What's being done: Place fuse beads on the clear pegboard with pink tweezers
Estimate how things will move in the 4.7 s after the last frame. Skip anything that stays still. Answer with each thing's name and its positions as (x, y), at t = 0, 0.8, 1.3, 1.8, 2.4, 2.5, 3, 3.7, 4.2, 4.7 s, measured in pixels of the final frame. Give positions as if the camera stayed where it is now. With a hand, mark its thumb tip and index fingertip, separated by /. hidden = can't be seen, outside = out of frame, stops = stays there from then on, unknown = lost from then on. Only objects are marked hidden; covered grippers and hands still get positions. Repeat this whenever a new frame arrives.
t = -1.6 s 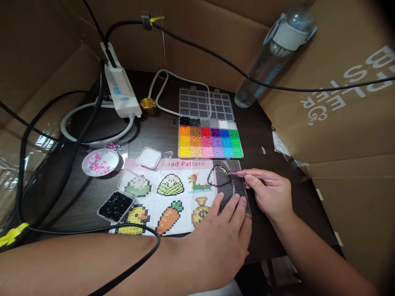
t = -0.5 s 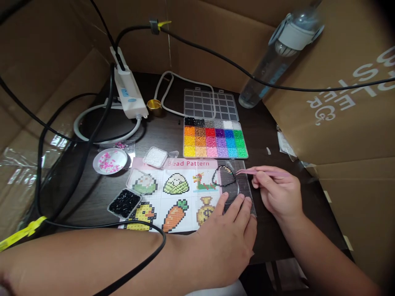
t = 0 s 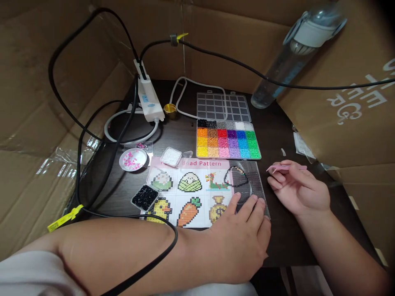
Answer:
left hand: (271, 253)/(268, 217) (272, 256)/(269, 218) (272, 256)/(269, 217) (272, 255)/(269, 217) (282, 271)/(273, 220) (287, 288)/(275, 221) outside/(272, 219) (286, 295)/(271, 218) (286, 292)/(271, 219) (276, 272)/(268, 218)
right hand: (287, 165)/(282, 164) (288, 164)/(281, 165) (287, 165)/(279, 162) (281, 168)/(273, 164) (281, 168)/(272, 168) (282, 167)/(274, 167) (283, 165)/(278, 162) (283, 165)/(280, 164) (287, 164)/(282, 164) (283, 161)/(276, 160)

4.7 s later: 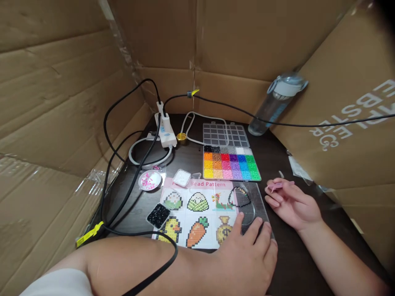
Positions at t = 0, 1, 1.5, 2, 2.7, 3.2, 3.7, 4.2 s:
pink tweezers: (278, 185) (270, 156) (272, 159) (278, 164) (276, 164) (275, 163) (252, 169) (236, 173)
left hand: outside/(276, 240) (274, 274)/(274, 239) outside/(274, 238) outside/(278, 242) outside/(279, 243) outside/(278, 242) outside/(276, 240) (287, 295)/(277, 240)
right hand: (281, 183)/(275, 182) (262, 158)/(259, 153) (264, 156)/(262, 154) (268, 161)/(268, 159) (266, 162)/(267, 160) (265, 160)/(265, 159) (243, 170)/(240, 167) (228, 173)/(226, 172)

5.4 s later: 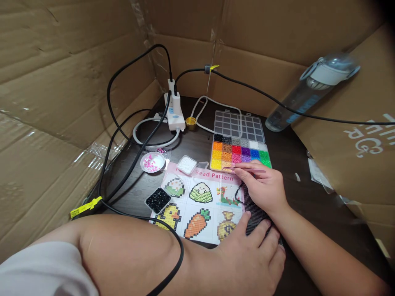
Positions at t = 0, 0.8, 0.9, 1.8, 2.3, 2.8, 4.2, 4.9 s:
pink tweezers: (243, 169) (259, 168) (273, 170) (291, 190) (283, 189) (279, 187) stops
left hand: (288, 293)/(282, 246) outside/(285, 247) outside/(284, 246) outside/(286, 248) outside/(285, 247) outside/(286, 247) outside/(286, 248) outside/(286, 248)
right hand: (236, 167)/(233, 168) (249, 166)/(246, 164) (258, 165)/(256, 164) (280, 188)/(282, 186) (276, 186)/(276, 185) (270, 185)/(268, 185) (267, 187)/(264, 186) (268, 187)/(264, 186)

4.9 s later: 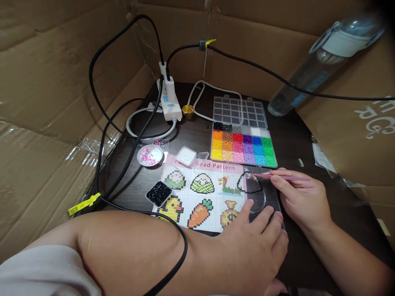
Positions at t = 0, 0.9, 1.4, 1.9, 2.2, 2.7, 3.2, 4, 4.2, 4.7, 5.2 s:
left hand: (293, 289)/(287, 232) (291, 287)/(286, 231) (295, 289)/(285, 230) outside/(294, 232) outside/(289, 223) (296, 291)/(277, 226) (293, 285)/(277, 226) (290, 283)/(276, 226) (291, 285)/(276, 228) (296, 285)/(275, 231) (293, 279)/(275, 231)

